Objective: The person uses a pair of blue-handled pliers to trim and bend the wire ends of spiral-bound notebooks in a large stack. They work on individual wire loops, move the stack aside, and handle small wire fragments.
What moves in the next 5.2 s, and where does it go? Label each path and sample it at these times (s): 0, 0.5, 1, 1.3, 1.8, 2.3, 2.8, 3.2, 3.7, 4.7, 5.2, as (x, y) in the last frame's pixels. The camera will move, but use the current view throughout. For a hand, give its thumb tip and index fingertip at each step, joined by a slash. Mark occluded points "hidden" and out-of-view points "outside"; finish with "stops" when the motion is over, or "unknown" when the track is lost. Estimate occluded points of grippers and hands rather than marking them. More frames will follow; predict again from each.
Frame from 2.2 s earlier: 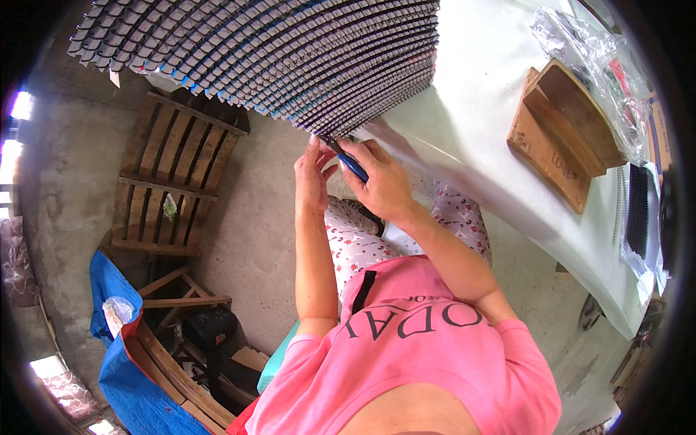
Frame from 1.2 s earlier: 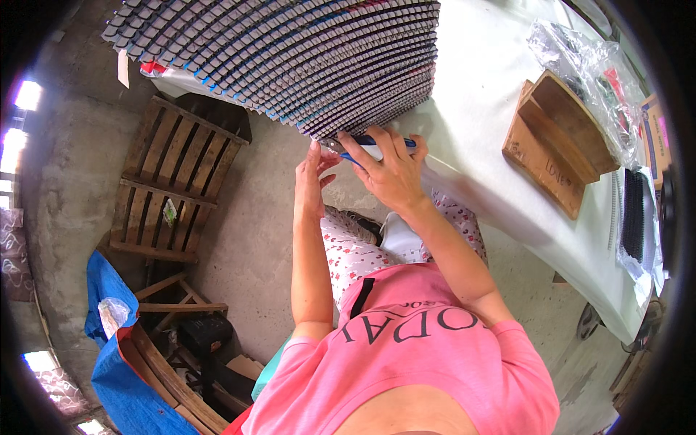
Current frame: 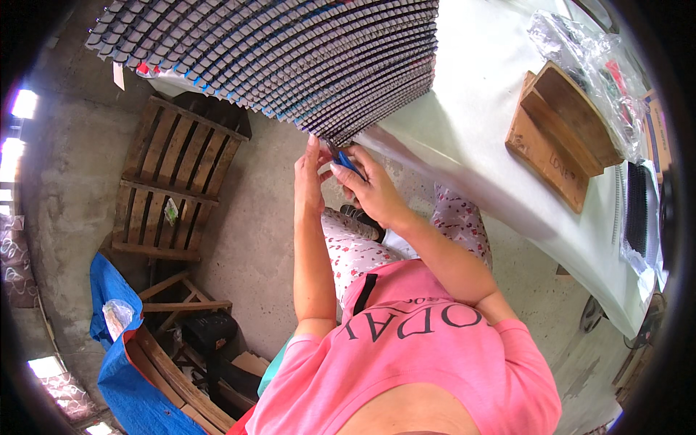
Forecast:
blue-handled pliers: (344, 161) (346, 153) (347, 155) (341, 153) (340, 150) (334, 154) (335, 148) (341, 150) (334, 145) (330, 146) (318, 137)
left hand: (306, 138)/(330, 150) (303, 134)/(329, 150) (294, 132)/(331, 147) (298, 131)/(331, 150) (287, 125)/(320, 144) (293, 120)/(320, 141) (291, 120)/(315, 140) (286, 119)/(312, 137) (282, 116)/(308, 133) (279, 113)/(306, 128) (267, 107)/(297, 124)
right hand: (333, 172)/(333, 148) (341, 163)/(341, 134) (340, 163)/(342, 131) (338, 163)/(338, 134) (338, 160)/(339, 126) (326, 166)/(322, 145) (335, 157)/(334, 124) (333, 163)/(335, 133) (337, 156)/(332, 121) (321, 163)/(321, 134) (321, 147)/(316, 112)

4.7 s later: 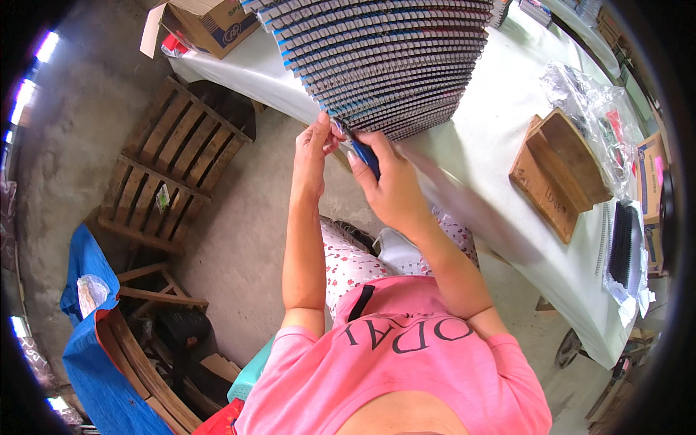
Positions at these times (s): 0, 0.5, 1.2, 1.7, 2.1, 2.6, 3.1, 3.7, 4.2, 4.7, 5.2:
blue-handled pliers: (362, 151) (357, 140) (361, 138) (358, 138) (350, 133) (361, 131) (347, 130) (351, 125) (359, 130) (345, 122) (345, 113)
left hand: (319, 112)/(338, 132) (311, 103)/(332, 126) (312, 99)/(332, 120) (313, 100)/(333, 120) (312, 95)/(333, 118) (306, 91)/(335, 116) (309, 92)/(336, 114) (303, 86)/(334, 117) (291, 84)/(313, 96) (300, 77)/(302, 74) (289, 69)/(279, 61)
right hand: (351, 165)/(355, 139) (356, 151)/(361, 116) (357, 147)/(366, 113) (348, 155)/(357, 123) (348, 145)/(356, 110) (351, 145)/(364, 107) (342, 143)/(349, 114) (347, 136)/(358, 99) (350, 142)/(362, 103) (338, 139)/(341, 106) (343, 128)/(354, 84)

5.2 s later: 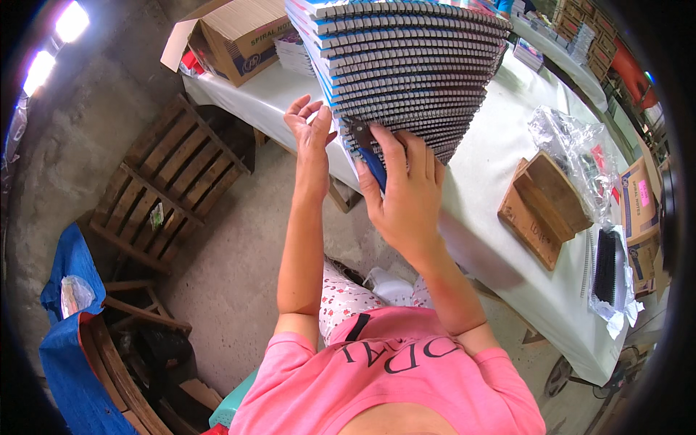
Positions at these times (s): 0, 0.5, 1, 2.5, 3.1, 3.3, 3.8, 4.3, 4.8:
blue-handled pliers: (369, 153) (367, 158) (361, 148) (365, 135) (381, 136) (373, 127) (363, 141) (365, 118) (379, 122)
left hand: (321, 107)/(306, 98) (318, 107)/(303, 96) (323, 99)/(303, 90) (327, 84)/(294, 74) (323, 80)/(290, 69) (327, 78)/(292, 67) (328, 81)/(293, 68) (324, 67)/(295, 63) (323, 68)/(285, 63)
right hand: (365, 166)/(379, 129) (357, 175)/(368, 142) (354, 162)/(365, 129) (360, 145)/(373, 110) (367, 146)/(387, 107) (365, 138)/(383, 98) (360, 143)/(362, 126) (361, 131)/(380, 90) (369, 137)/(382, 101)

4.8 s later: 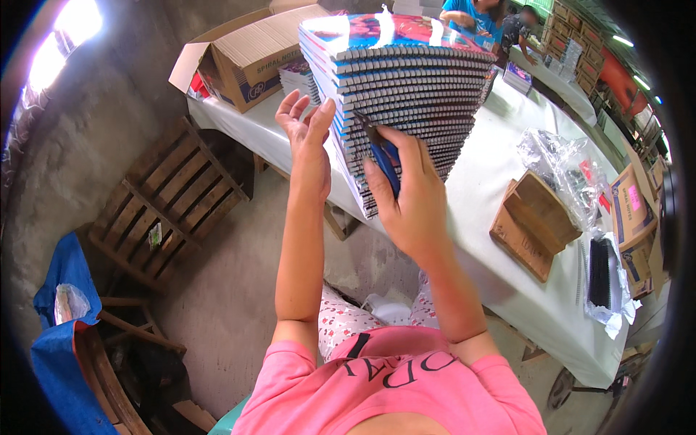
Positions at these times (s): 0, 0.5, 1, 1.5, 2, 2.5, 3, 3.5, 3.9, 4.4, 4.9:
blue-handled pliers: (381, 150) (373, 143) (382, 137) (364, 148) (370, 129) (385, 130) (373, 118) (401, 114) (380, 108) (469, 155) (552, 282)
tall stack of spiral notebooks: (399, 105) (399, 105) (399, 105) (399, 105) (399, 105) (399, 105) (399, 105) (399, 105) (399, 105) (399, 105) (354, 103)
left hand: (333, 101)/(296, 94) (337, 102)/(302, 93) (324, 89)/(292, 84) (326, 87)/(301, 83) (332, 79)/(294, 74) (323, 69)/(289, 66) (333, 67)/(298, 65) (317, 53)/(279, 55) (329, 45)/(288, 48) (263, 72)/(273, 68) (291, 151)/(297, 148)
right hand: (372, 163)/(383, 132) (360, 157)/(372, 128) (373, 151)/(392, 112) (363, 152)/(357, 139) (364, 144)/(380, 108) (372, 147)/(392, 106) (362, 137)/(378, 106) (382, 132)/(401, 98) (366, 123)/(383, 100) (451, 170)/(465, 137) (550, 280)/(564, 264)

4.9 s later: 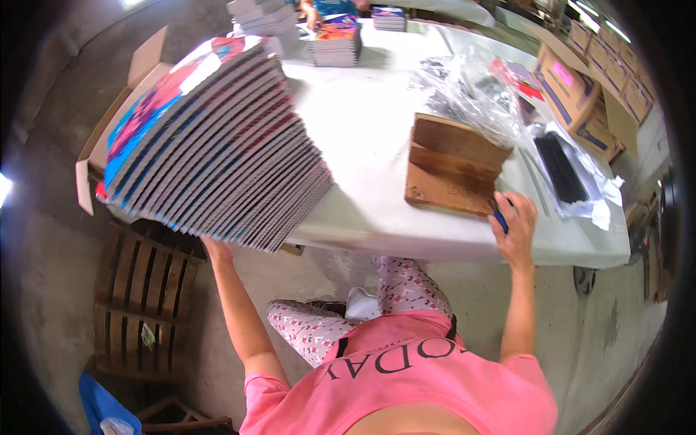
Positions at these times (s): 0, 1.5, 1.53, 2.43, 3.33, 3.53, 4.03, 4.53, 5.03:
blue-handled pliers: (499, 216) (487, 189) stops
tall stack of spiral notebooks: (217, 147) (233, 146) (237, 145) (294, 120) (295, 122) (285, 123) (254, 126) (250, 137) (249, 173)
left hand: (194, 216)/(203, 206) (220, 203)/(240, 199) (223, 206)/(243, 201) (261, 232)/(210, 229) (280, 264)/(266, 251) (178, 228)/(181, 198) (180, 176)/(204, 143) (191, 216)/(217, 191) (221, 226)/(245, 201)
right hand: (497, 214)/(506, 191) (312, 149)/(292, 157) (309, 144)/(289, 156) (343, 128)/(325, 139) (342, 113)/(320, 121) (349, 111)/(327, 117) (369, 77)/(341, 81) (371, 35)/(316, 44) (353, 84)/(326, 86)

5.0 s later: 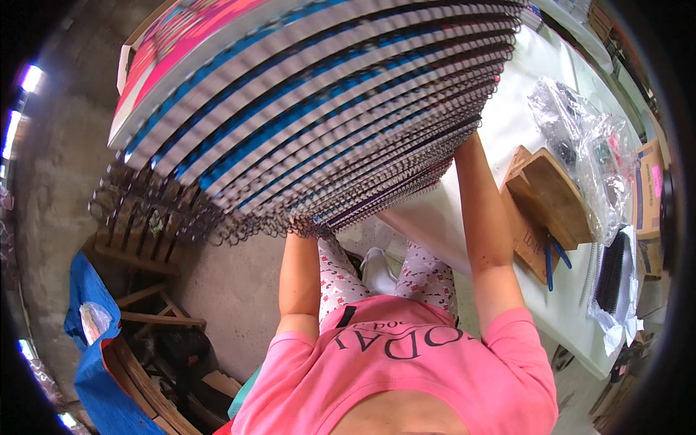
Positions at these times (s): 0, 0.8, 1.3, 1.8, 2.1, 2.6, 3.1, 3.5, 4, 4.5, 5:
blue-handled pliers: (554, 252) (554, 252) (556, 251) (558, 247) (553, 247) (428, 275) (367, 231) (358, 228) (360, 229) (357, 226) (364, 224)
tall stack of spiral notebooks: (326, 120) (339, 112) (353, 188) stops
small black wire fragment: hidden hidden hidden hidden hidden hidden hidden hidden hidden (322, 218) (317, 232)
left hand: (268, 161)/(304, 136) (245, 128)/(285, 106) (262, 215)/(271, 166) (348, 215)/(329, 209) (342, 213)/(328, 216) (327, 216)/(326, 208) (328, 215)/(327, 208) (327, 216)/(324, 209) (327, 218)/(324, 210) (329, 221)/(324, 213) (307, 230)/(311, 211)
right hand: (485, 66)/(450, 49) (306, 230)/(302, 224) (549, 246)/(566, 230) (549, 252)/(568, 239) (547, 249)/(564, 237) (407, 281)/(420, 250) (375, 244)/(377, 222) (370, 240)/(372, 222) (375, 242)/(375, 221) (365, 237)/(372, 216) (373, 235)/(379, 214)

